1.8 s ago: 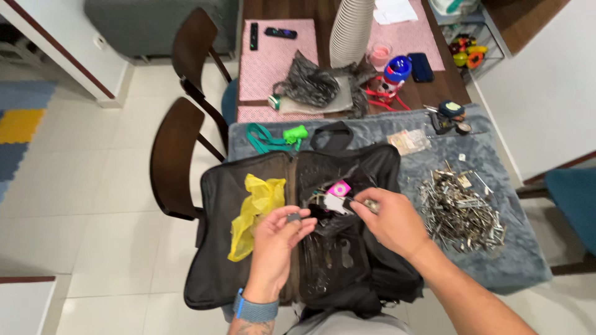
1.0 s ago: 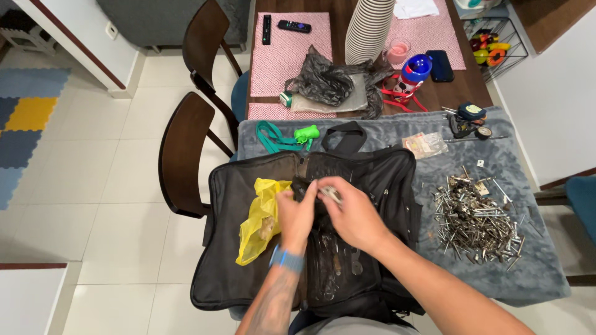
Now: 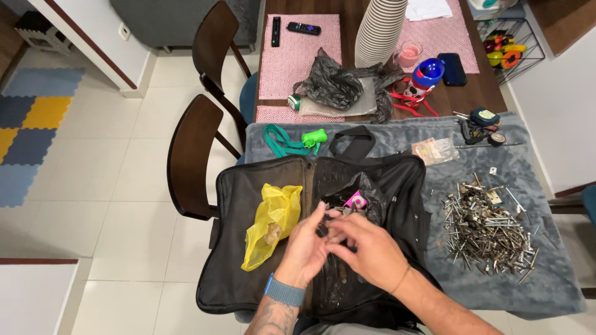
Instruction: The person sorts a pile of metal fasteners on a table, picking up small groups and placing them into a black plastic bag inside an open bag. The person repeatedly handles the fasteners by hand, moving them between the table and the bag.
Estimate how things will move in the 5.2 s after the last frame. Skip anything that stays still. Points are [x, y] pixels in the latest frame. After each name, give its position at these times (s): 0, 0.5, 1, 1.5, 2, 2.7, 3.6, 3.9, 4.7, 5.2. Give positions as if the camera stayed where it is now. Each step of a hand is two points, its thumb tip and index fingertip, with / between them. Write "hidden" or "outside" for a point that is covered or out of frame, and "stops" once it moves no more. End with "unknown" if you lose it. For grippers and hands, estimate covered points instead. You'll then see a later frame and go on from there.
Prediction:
black plastic bag with small items: [354, 203] [344, 204] [353, 212] [356, 209] [348, 210] [342, 213] stops
left hand: [318, 204]/[337, 213] [324, 214]/[317, 224] [318, 205]/[323, 211] [328, 194]/[329, 194] [324, 193]/[324, 195] [430, 267]/[423, 243] [493, 250]/[480, 240] [483, 238]/[472, 230] [501, 241]/[490, 215] [507, 241]/[484, 212]
right hand: [332, 250]/[332, 227] [356, 210]/[356, 198] [395, 201]/[400, 174] [397, 183]/[399, 193] [390, 195]/[386, 189] [452, 264]/[447, 254] [492, 200]/[491, 194] [476, 203]/[476, 196] [515, 213]/[510, 207] [517, 216]/[513, 210]

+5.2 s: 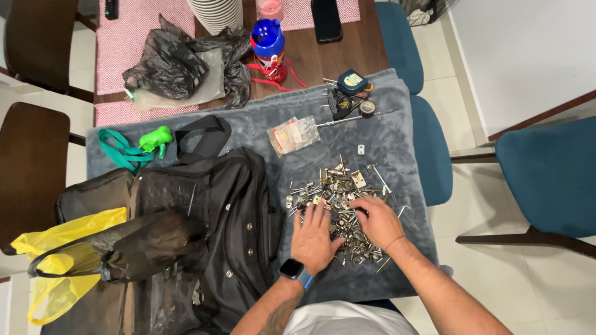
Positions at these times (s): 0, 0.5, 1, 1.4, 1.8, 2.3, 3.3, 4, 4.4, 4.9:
black plastic bag with small items: [147, 247] [147, 247] [147, 247] [147, 247] [128, 240] [132, 234] [121, 282] [81, 139] [106, 150] [89, 136]
left hand: [343, 239]/[326, 208] [326, 253]/[321, 231] [295, 259]/[285, 240] [140, 285]/[136, 284] [39, 269]/[27, 268] [21, 272]/[27, 261] [40, 291]/[55, 285] [13, 114]/[18, 110] [63, 140]/[60, 130] [11, 233]/[6, 227]
right hand: [356, 211]/[353, 204] [356, 210]/[354, 201] [312, 240]/[310, 225] [229, 272]/[228, 261] [67, 288]/[80, 269] [78, 258]/[83, 248] outside [60, 214]/[66, 195] [91, 205]/[99, 193] [126, 222]/[135, 237]

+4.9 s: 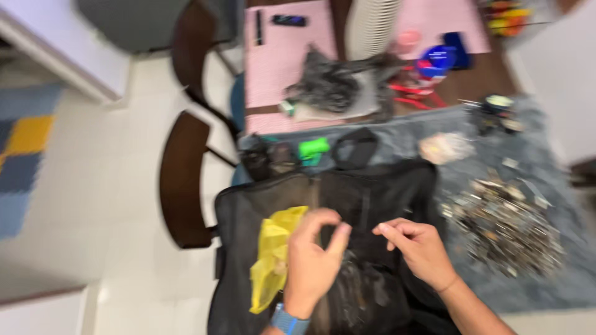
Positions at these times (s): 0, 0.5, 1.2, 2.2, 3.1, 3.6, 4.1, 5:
crumpled empty black plastic bag: [326, 86] [326, 86] [326, 86] [356, 106] [518, 186] [474, 237] [496, 253] [508, 228]
left hand: [342, 228]/[333, 222] [454, 276]/[445, 250] [466, 210]/[456, 201] [370, 144]/[354, 142] [586, 213]/[545, 182] [468, 234]/[474, 234] [469, 258]/[463, 251] [469, 250]/[464, 243]
right hand: [380, 227]/[383, 242] [492, 277]/[485, 280] [503, 195]/[490, 175] [387, 114]/[383, 111] [569, 205]/[564, 198] [560, 233]/[548, 224] outside/[578, 243] outside

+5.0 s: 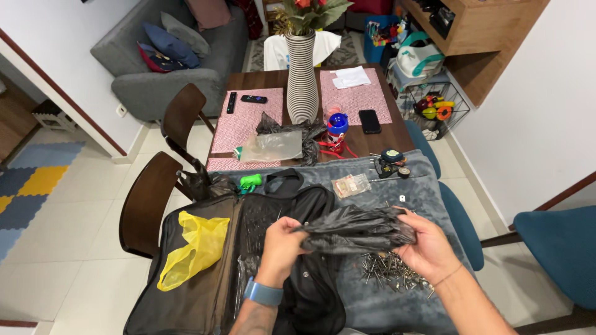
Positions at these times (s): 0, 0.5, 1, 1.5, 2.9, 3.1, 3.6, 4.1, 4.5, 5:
crumpled empty black plastic bag: [356, 231] [343, 241] [353, 226] [347, 225] [337, 236] [335, 241] [368, 258] [374, 239] [277, 227] [251, 225]
left hand: [307, 231]/[304, 226] [322, 218]/[320, 213] [323, 224]/[325, 216] [315, 227]/[325, 209] [327, 245]/[332, 228] [325, 241]/[330, 223] [347, 255]/[349, 238] [349, 239]/[353, 224] [263, 228]/[257, 217] [247, 237]/[248, 230]
right hand: [402, 216]/[392, 211] [366, 238]/[364, 233] [392, 224]/[380, 224] [378, 225]/[371, 224] [330, 261]/[328, 250] [333, 267]/[330, 260] [381, 283]/[385, 251] [382, 260]/[378, 238] [289, 247]/[285, 220] [259, 240]/[262, 229]

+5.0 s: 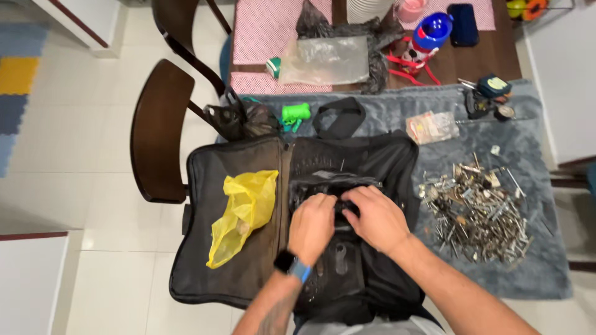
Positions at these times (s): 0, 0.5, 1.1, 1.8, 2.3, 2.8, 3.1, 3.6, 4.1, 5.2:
crumpled empty black plastic bag: [333, 195] [334, 203] [335, 206] [336, 209] [341, 214] stops
left hand: [329, 208]/[331, 202] [320, 222]/[314, 189] [328, 221]/[324, 218] [331, 235]/[324, 227] [342, 232]/[340, 221] [458, 256]/[458, 237] [495, 261]/[489, 243] [502, 261]/[491, 249] [480, 235]/[466, 227] [499, 237]/[491, 218]
right hand: [347, 216]/[349, 202] [353, 215]/[352, 196] [344, 223]/[344, 212] [349, 228]/[346, 212] [390, 241]/[387, 232] [498, 250]/[501, 238] [538, 246]/[537, 239] [545, 227]/[541, 224] [540, 248]/[537, 242] [517, 234]/[510, 227]

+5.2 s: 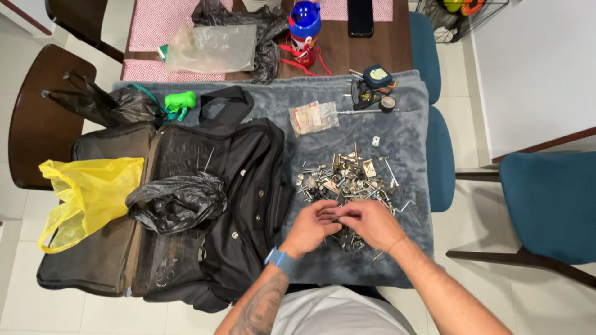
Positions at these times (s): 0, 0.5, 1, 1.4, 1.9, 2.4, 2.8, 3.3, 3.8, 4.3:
small handful of screws: [333, 215] [310, 231] [311, 235] [333, 227] [312, 242] [321, 234] [329, 231] [312, 236] [310, 231] [323, 227]
left hand: [337, 222]/[337, 204] [313, 229]/[314, 217] [316, 229]/[317, 220] [337, 215]/[342, 206] [317, 238]/[318, 227] [327, 228]/[327, 218] [328, 220]/[333, 214] [316, 232]/[317, 223] [315, 225]/[317, 218] [326, 226]/[335, 216]
right hand: [345, 219]/[341, 212] [343, 230]/[343, 221] [359, 218]/[359, 217] [349, 230]/[347, 227] [346, 238]/[345, 226] [350, 216]/[348, 212] [348, 226]/[344, 219] [338, 227]/[334, 215] [342, 215]/[337, 210] [336, 225]/[330, 212]

